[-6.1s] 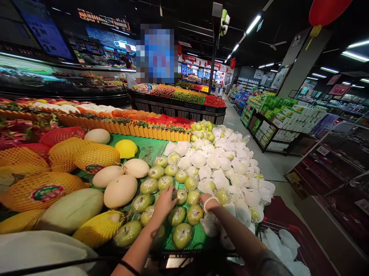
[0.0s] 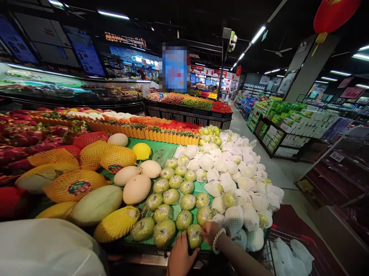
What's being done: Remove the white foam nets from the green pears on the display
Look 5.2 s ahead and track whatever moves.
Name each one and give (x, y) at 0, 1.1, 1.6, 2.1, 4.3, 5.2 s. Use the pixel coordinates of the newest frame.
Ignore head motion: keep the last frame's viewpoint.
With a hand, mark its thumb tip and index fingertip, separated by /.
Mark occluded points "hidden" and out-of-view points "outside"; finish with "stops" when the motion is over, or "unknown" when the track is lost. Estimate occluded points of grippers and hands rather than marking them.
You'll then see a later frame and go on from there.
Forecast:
green pear in clear wrap: (214, 188) (214, 188) (203, 199) (188, 214) (198, 183) (202, 185)
white foam net: (213, 188) (213, 188) (202, 199) (187, 214) (156, 212) (308, 251)
left hand: (193, 246)/(187, 231) (176, 248)/(179, 236) (169, 246)/(174, 235) (189, 207)/(189, 202) (147, 217)/(147, 217) (208, 228)/(213, 219)
right hand: (197, 233)/(206, 234) (209, 199)/(210, 194) unknown

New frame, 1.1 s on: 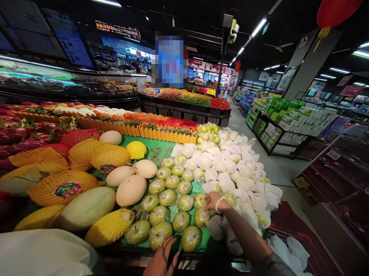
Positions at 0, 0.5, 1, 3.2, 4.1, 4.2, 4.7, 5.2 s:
green pear in clear wrap: (213, 187) (201, 200) (185, 218) (196, 183) (200, 186) stops
white foam net: (210, 186) (200, 199) (184, 218) (151, 218) (306, 251) (305, 247) hidden hidden
left hand: (173, 251)/(176, 238) (165, 251)/(170, 239) (186, 210)/(187, 204) (140, 224)/(141, 223) (206, 230)/(211, 219) (209, 227)/(211, 219) (216, 232)/(213, 232) unknown

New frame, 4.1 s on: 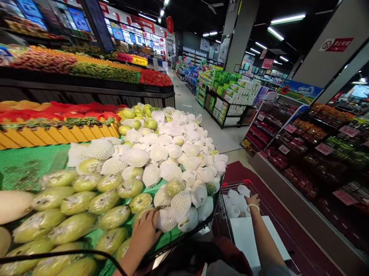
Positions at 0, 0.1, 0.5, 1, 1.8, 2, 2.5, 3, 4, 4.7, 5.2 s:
green pear in clear wrap: (166, 219) (166, 219) (167, 217) (166, 218) (165, 219) (165, 218) (171, 216) (155, 225) (163, 228) (162, 232) (153, 232)
white foam net: (166, 219) (166, 219) (167, 217) (166, 217) (166, 217) (168, 216) (176, 213) (152, 225) hidden hidden hidden
left hand: (156, 226)/(160, 213) (157, 223)/(160, 213) (165, 223)/(163, 225) unknown
right hand: (243, 186)/(250, 186) (238, 184)/(243, 183) (172, 223)/(165, 209) (179, 208)/(173, 198) (177, 222)/(175, 224) (177, 220)/(172, 217) (188, 206)/(184, 205) (164, 231)/(162, 214) unknown

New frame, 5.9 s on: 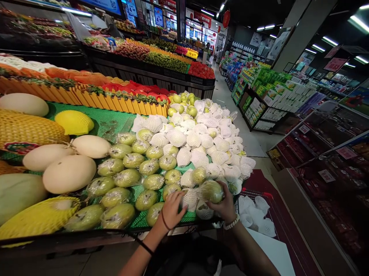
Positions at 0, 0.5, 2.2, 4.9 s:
green pear in clear wrap: (211, 192) (220, 194) (179, 211) (179, 211)
green pear in clear wrap: (190, 199) (187, 196) (103, 209) (171, 188)
white foam net: (190, 199) (188, 197) (30, 231) hidden
left hand: (184, 206)/(186, 193) (186, 201)/(188, 183) (145, 189)/(155, 182) (181, 191)/(164, 182)
right hand: (205, 202)/(214, 183) (212, 206)/(222, 186) (155, 200)/(161, 190) unknown

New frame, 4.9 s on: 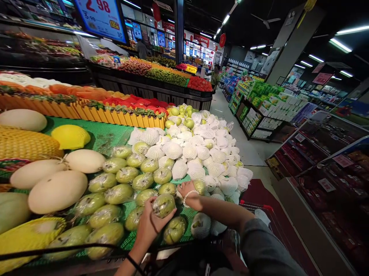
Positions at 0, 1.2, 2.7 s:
green pear in clear wrap: (198, 187) (198, 196) (194, 186)
left hand: (175, 208)/(158, 198) (199, 202)/(197, 197) (188, 182)/(186, 182)

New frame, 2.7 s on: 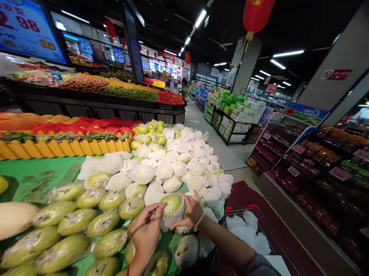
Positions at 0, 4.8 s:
left hand: (161, 205)/(160, 207) outside/(98, 242)
right hand: (171, 222)/(178, 198) (131, 239)/(127, 237)

